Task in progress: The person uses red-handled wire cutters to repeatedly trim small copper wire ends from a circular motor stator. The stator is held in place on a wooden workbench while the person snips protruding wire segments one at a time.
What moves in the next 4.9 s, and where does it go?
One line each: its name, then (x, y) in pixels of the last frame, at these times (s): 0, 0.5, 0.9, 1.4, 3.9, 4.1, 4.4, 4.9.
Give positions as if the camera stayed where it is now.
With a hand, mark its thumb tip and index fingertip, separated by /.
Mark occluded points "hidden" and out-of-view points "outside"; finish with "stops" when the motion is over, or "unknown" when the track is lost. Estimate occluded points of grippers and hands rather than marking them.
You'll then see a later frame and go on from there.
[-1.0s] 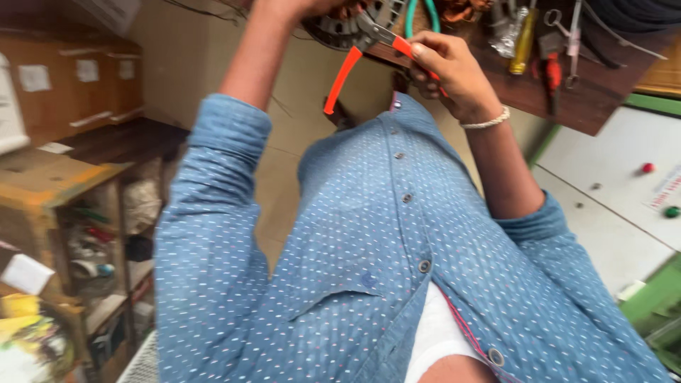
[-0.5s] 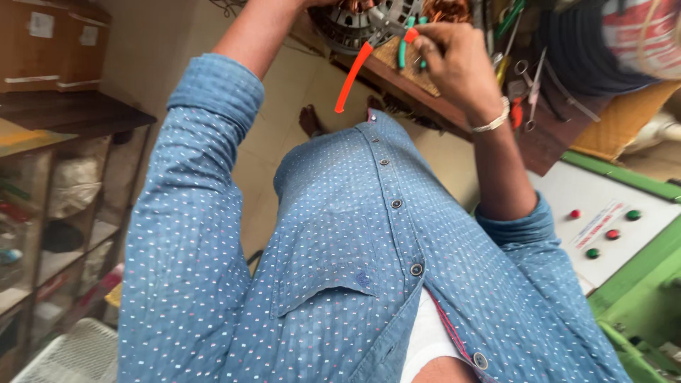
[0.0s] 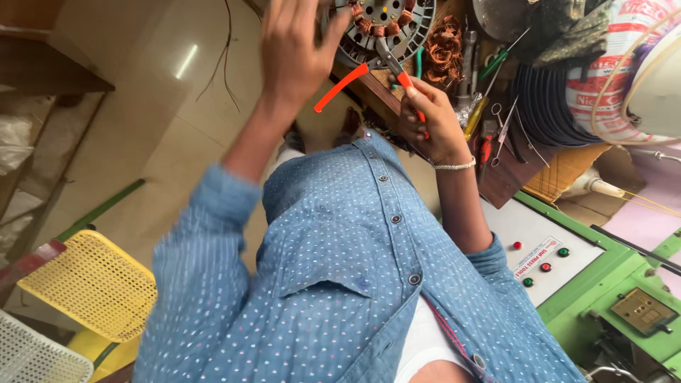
left hand: (346, 17)/outside (357, 124)/(349, 129) (365, 125)/(354, 132) (388, 19)/(366, 7) unknown
right hand: (411, 90)/(395, 82) (416, 79)/(410, 72) (404, 81)/(396, 76) (399, 83)/(385, 78) (411, 77)/(407, 68) (417, 74)/(403, 73) (408, 77)/(398, 67) (405, 85)/(368, 102)

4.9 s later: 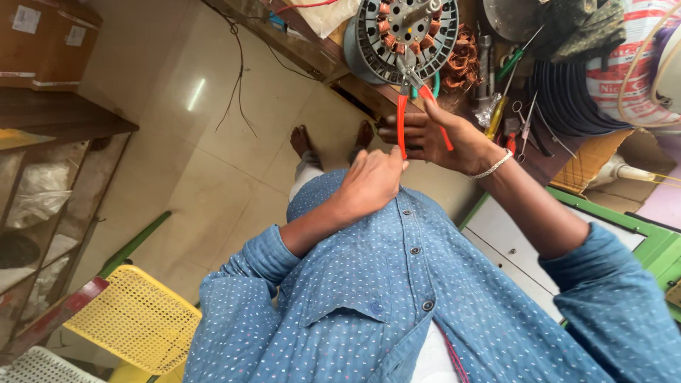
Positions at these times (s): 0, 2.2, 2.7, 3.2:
red-handled wire cutters: (410, 79) (391, 83) (379, 85) (396, 69)
right hand: (429, 103)/(392, 120) (403, 107)/(404, 75) (399, 107)/(404, 91) (398, 117)/(369, 104)

